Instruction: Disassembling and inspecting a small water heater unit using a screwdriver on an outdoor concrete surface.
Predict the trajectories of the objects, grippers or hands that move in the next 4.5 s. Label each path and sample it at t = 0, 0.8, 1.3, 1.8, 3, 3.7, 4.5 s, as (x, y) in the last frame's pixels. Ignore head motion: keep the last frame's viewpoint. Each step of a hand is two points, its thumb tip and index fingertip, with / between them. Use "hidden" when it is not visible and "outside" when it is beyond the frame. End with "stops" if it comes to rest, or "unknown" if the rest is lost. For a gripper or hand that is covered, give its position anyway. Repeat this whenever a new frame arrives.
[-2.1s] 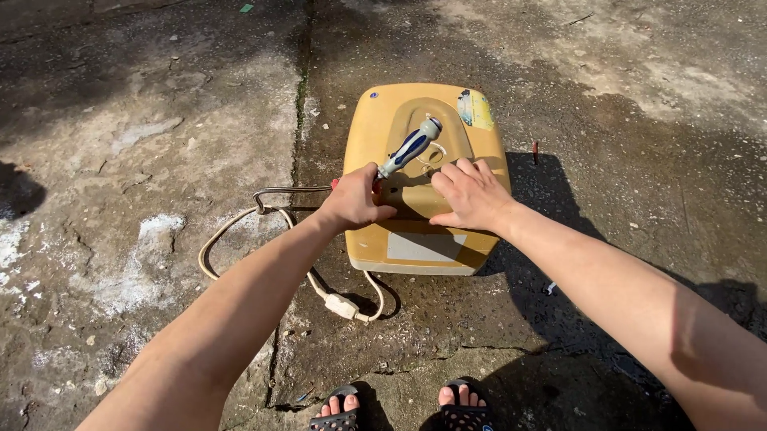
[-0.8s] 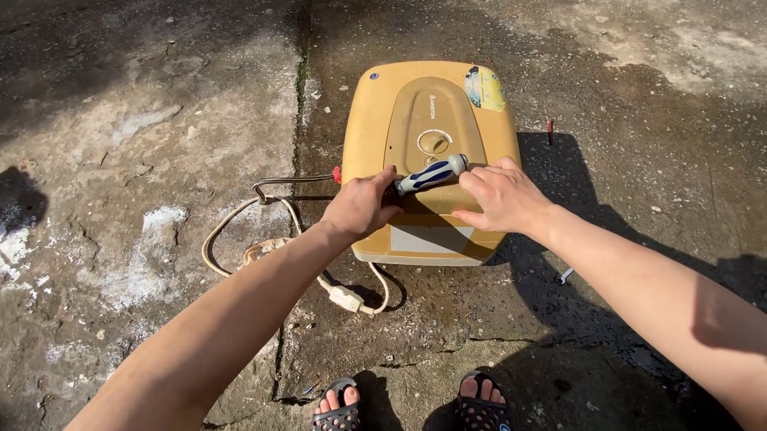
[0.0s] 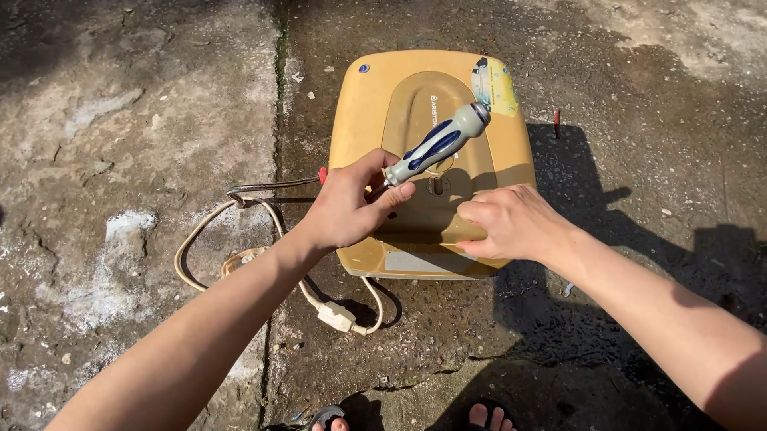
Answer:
grey and blue screwdriver: (436, 145) (422, 117) (410, 112) (391, 101) (386, 107) (387, 108) (454, 180)
left hand: (413, 188)/(402, 179) (422, 150)/(422, 173) (412, 149)/(416, 174) (399, 135)/(407, 160) (390, 137)/(399, 157) (394, 144)/(402, 162) (423, 237)/(420, 186)
right hand: (464, 243)/(487, 229) (445, 238)/(489, 207) (429, 220)/(477, 219) (410, 242)/(457, 235) (484, 182)/(482, 189) (517, 174)/(540, 175) (491, 192)/(544, 193)

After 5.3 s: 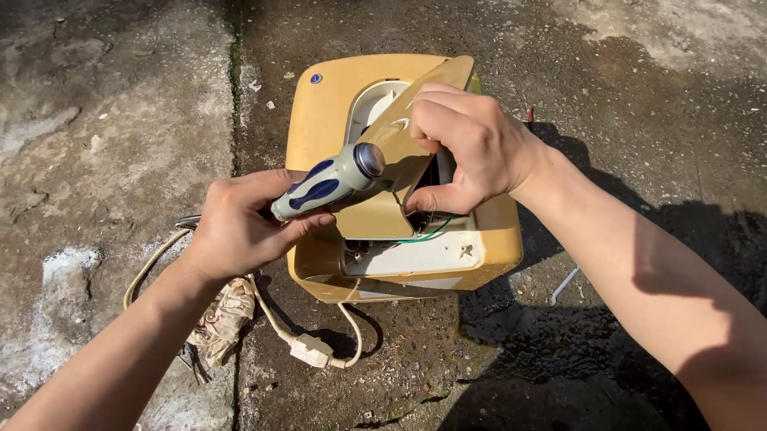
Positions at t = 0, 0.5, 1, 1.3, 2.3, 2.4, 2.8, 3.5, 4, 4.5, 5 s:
grey and blue screwdriver: (328, 182) (361, 202) (328, 218) (323, 231) (364, 170) (364, 167) (338, 154) (364, 188) (363, 186) (360, 178) (366, 177)
tan heater cover panel with dial: (401, 150) (395, 142) (373, 164) (360, 175) (400, 156) (402, 156) (396, 159) (411, 175) (404, 176) stops
left hand: (324, 222)/(319, 191) (369, 245)/(356, 182) (339, 259)/(330, 187) (323, 265)/(322, 187) (358, 237)/(340, 179) (358, 240)/(345, 180) (356, 237)/(331, 177) (364, 262)/(339, 206) (363, 263)/(340, 197) (362, 258)/(344, 186) (367, 263)/(348, 184)
right hand: (409, 207)/(446, 154) (401, 156)/(426, 174) (367, 190)/(407, 182) (360, 195)/(398, 180) (428, 244)/(468, 208) (422, 270)/(470, 218) (434, 247)/(470, 229) (442, 266)/(483, 241) (417, 280)/(461, 248) (391, 270)/(422, 262) (408, 266)/(449, 257)

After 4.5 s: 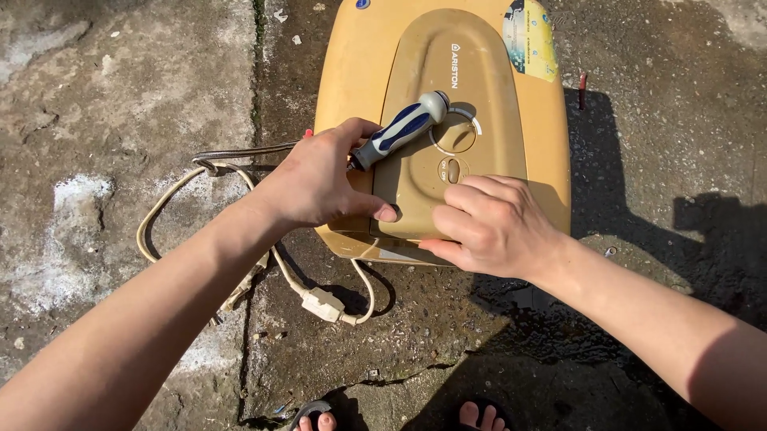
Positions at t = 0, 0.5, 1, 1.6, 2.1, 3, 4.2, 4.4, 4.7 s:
grey and blue screwdriver: (401, 129) (408, 129) (419, 116) (405, 118) (409, 103) (402, 130) (410, 117) (409, 104) (423, 143)
tan heater cover panel with dial: (453, 128) (449, 130) (450, 126) (449, 123) (468, 108) (454, 131) stops
left hand: (395, 220)/(379, 137) (399, 226)/(385, 136) (395, 235)/(397, 122) (391, 229)/(392, 109) (407, 206)/(395, 103) (392, 210)/(382, 132) (391, 200)/(391, 108) (405, 189)/(391, 103) (387, 244)/(400, 139)
right hand: (423, 237)/(461, 233) (444, 235)/(493, 231) (463, 243)/(515, 227) (459, 234)/(527, 222) (500, 182)/(597, 179) (473, 180)/(544, 180) (400, 237)/(448, 213) (403, 238)/(451, 210) (424, 241)/(477, 234)

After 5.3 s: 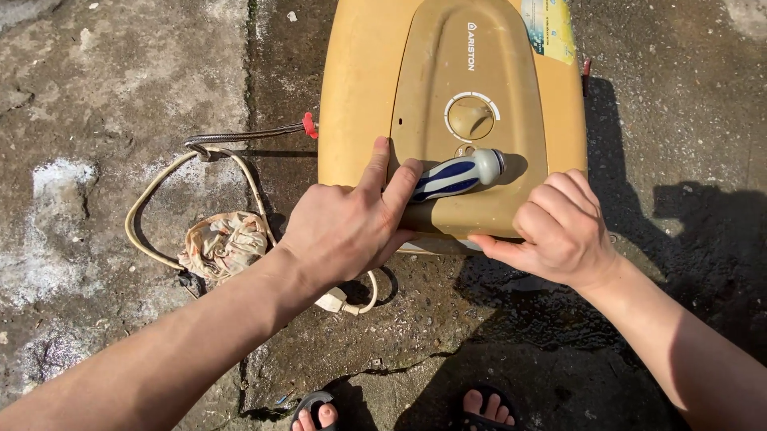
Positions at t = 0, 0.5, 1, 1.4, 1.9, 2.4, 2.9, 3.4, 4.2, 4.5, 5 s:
grey and blue screwdriver: (453, 177) (459, 185) (457, 212) (456, 220) (448, 231) (437, 180) (446, 164) (447, 164) (446, 163) (445, 164) (385, 156)
tan heater cover panel with dial: (469, 117) (471, 117) (470, 119) (469, 123) (472, 122) (475, 95) (470, 94) (471, 92) (470, 92) (469, 94) (469, 102)
left hand: (417, 229)/(416, 165) (422, 222)/(418, 170) (427, 230)/(410, 180) (426, 230)/(413, 178) (417, 229)/(414, 175) (385, 180)/(414, 131) (411, 180)/(416, 130) (410, 178)/(417, 129) (410, 179)/(417, 128) (409, 179)/(415, 127) (373, 187)/(352, 164)
right hand: (468, 238)/(538, 237) (479, 230)/(542, 231) (478, 229)/(505, 213) (464, 235)/(521, 222) (482, 236)/(558, 227) (509, 188)/(571, 201) (454, 245)/(464, 241) (453, 238)/(457, 230) (450, 234)/(449, 236) (450, 231)/(453, 237) (458, 259)/(467, 254)

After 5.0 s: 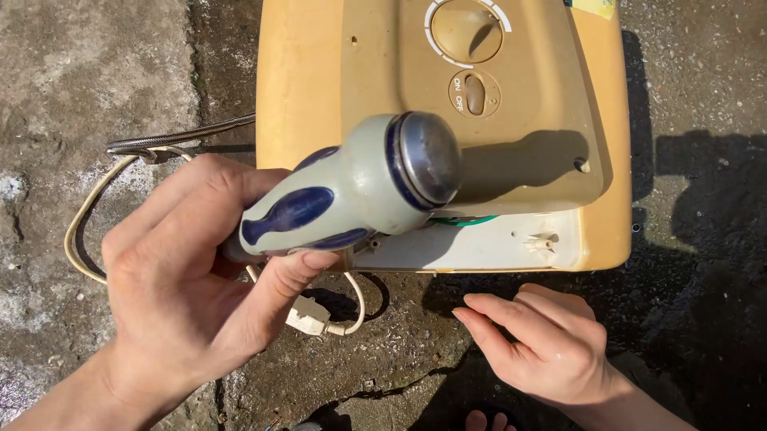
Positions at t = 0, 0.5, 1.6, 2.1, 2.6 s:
grey and blue screwdriver: (342, 194) (176, 254) (183, 347) outside (387, 316)
metal screwdriver shaft bit: hidden hidden (423, 396) (398, 333) (122, 365)
left hand: (321, 253)/(291, 206) (240, 295)/(273, 290) (315, 412)/(349, 346) outside/(317, 426) (304, 320)/(348, 271)
right hand: (461, 306)/(472, 299) (443, 298)/(457, 288) (470, 425)/(445, 385) (415, 427)/outside (443, 348)/(450, 328)

